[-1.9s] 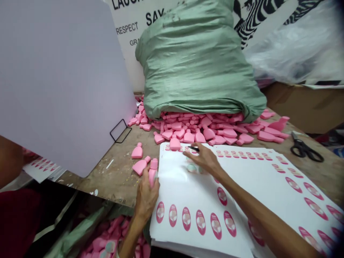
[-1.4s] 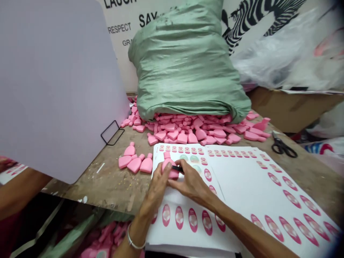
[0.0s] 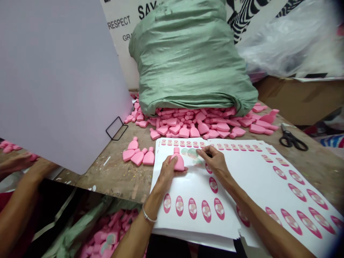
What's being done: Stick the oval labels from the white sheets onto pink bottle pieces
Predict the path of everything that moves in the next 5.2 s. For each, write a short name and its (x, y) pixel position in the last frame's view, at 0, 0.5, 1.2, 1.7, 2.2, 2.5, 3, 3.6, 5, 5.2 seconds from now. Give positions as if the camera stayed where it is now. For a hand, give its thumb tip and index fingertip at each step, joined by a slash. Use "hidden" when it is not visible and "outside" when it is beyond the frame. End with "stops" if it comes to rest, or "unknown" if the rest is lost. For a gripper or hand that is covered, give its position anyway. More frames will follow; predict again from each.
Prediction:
black tweezers: (207, 153) (198, 161) (195, 160) (193, 156) (187, 132) (192, 148) (209, 158) (211, 160) (214, 162) (225, 157)
pink bottle piece: (178, 161) (180, 164) (178, 164) (173, 175) (140, 172) (143, 176) stops
pink bottle piece: hidden hidden hidden hidden (184, 130) (181, 147) (192, 171) (194, 168) stops
pale green oval label: (192, 153) (181, 166) (180, 164) (173, 176) hidden hidden hidden hidden hidden hidden
pale green oval label: hidden hidden hidden hidden hidden hidden hidden hidden (199, 161) (207, 152)
left hand: (179, 156)/(180, 158) (173, 155)/(186, 158) (186, 166)/(185, 160) (177, 177)/(179, 171) (142, 171)/(133, 159) (165, 159)/(168, 157) (196, 161)/(194, 165) (197, 159)/(196, 163) (192, 158)/(194, 162) (192, 158)/(195, 162)
right hand: (196, 152)/(200, 156) (188, 160)/(185, 159) (186, 160)/(183, 158) (185, 156)/(186, 151) (181, 133)/(189, 131) (181, 155)/(186, 146) (208, 158)/(208, 158) (208, 160)/(208, 162) (205, 159)/(211, 161) (212, 154)/(215, 158)

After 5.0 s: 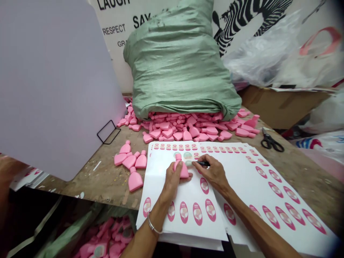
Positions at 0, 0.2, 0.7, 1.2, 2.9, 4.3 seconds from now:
black tweezers: (203, 163) (212, 158) (203, 170) (200, 171) (203, 141) (197, 173)
pink bottle piece: (181, 168) (182, 168) (181, 170) (179, 171) (144, 171) (157, 183)
pink bottle piece: (187, 135) (187, 135) (187, 135) (187, 135) (193, 137) (187, 170)
pale green oval label: (189, 163) (196, 154) (183, 171) (181, 172) (144, 171) (158, 183)
left hand: (182, 160)/(185, 164) (182, 160)/(185, 164) (170, 158)/(186, 164) (169, 159)/(186, 164) (154, 181)/(152, 169) (146, 170)/(166, 175)
right hand: (195, 161)/(200, 163) (201, 156)/(204, 159) (189, 168)/(186, 165) (187, 168)/(185, 168) (191, 142)/(197, 140) (187, 177)/(196, 165)

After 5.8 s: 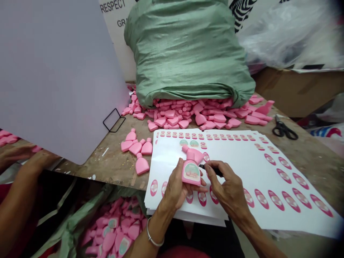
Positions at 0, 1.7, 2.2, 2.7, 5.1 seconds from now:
black tweezers: (213, 170) (201, 170) (201, 164) (198, 177) (203, 170)
left hand: (181, 158)/(199, 166) (183, 160)/(191, 161) (185, 156)/(195, 162) (184, 158)/(189, 161) (177, 156)/(189, 160)
right hand: (207, 168)/(206, 167) (197, 169)/(194, 167) (194, 163)/(194, 167) (200, 174)/(195, 173) (190, 165)/(191, 169)

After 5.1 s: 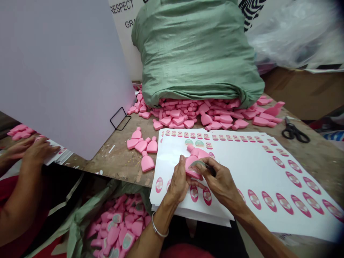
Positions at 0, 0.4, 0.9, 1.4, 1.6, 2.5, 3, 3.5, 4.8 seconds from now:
black tweezers: (210, 169) (211, 167) (209, 170) (206, 171) (205, 171) (203, 170) (197, 170) (219, 167) (205, 168)
pale green oval label: (197, 166) (198, 164) (196, 168) (194, 169) (194, 169) (193, 168) (190, 167) stops
left hand: (184, 155)/(195, 159) (184, 156)/(198, 160) (180, 156)/(196, 158) (180, 156)/(193, 159) (180, 156)/(194, 158) (193, 169)/(195, 163) (191, 172)/(195, 164) (189, 173)/(193, 164) (178, 155)/(193, 158)
right hand: (196, 164)/(197, 168) (196, 162)/(197, 165) (194, 166)/(195, 169) (192, 167)/(195, 170) (193, 168)/(195, 170) (194, 169)/(194, 170) (196, 169)/(193, 163) (205, 162)/(205, 161) (188, 168)/(193, 152)

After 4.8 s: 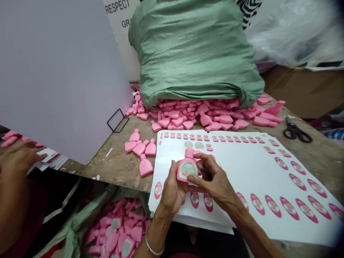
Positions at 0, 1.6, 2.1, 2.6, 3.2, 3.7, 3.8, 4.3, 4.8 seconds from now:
black tweezers: (205, 173) (229, 180) (203, 161) (218, 169) (207, 146) (208, 146) (208, 147) (206, 146) (219, 142)
pink bottle piece: (188, 168) (210, 182) (137, 154) (125, 158) stops
pink bottle piece: (199, 156) (199, 156) (198, 156) (174, 164) (195, 143) stops
pale green oval label: (188, 170) (211, 184) (138, 155) (124, 158) stops
pale green oval label: (199, 145) (199, 145) (199, 145) (199, 145) (199, 145) (199, 145) (199, 145) (200, 144) (205, 136)
left hand: (176, 160)/(192, 162) (237, 203)/(228, 183) (142, 153)/(132, 147) (174, 156)/(178, 158) (199, 136)/(197, 139) (198, 137)/(196, 140) (198, 137)/(196, 140) (196, 137)/(196, 139) (193, 131)/(199, 137)
right hand: (188, 173)/(192, 156) (230, 179)/(220, 174) (197, 162)/(204, 154) (206, 165)/(202, 165) (209, 142)/(207, 144) (209, 142)/(208, 145) (210, 142)/(208, 144) (204, 142)/(207, 143) (214, 133)/(212, 134)

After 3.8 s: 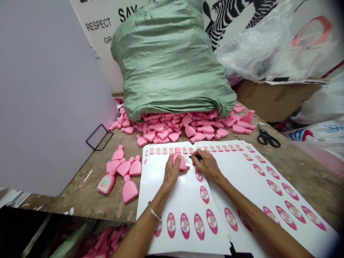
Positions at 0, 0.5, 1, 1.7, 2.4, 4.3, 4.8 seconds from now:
black tweezers: (196, 157) (194, 157) (205, 152) (202, 159) (197, 157) (190, 168) (190, 168)
pink bottle piece: (180, 160) (179, 160) (180, 159) (178, 160) (177, 160) hidden (105, 182)
pale green oval label: (187, 158) (186, 158) (189, 152) (180, 161) (180, 160) hidden (104, 182)
left hand: (182, 154)/(181, 156) (180, 154)/(181, 155) (176, 149)/(183, 153) (168, 151)/(186, 157) (185, 166)/(183, 157) unknown
right hand: (195, 156)/(194, 158) (190, 157)/(192, 157) (196, 150)/(195, 150) (188, 160)/(185, 156) (188, 160)/(185, 157) unknown

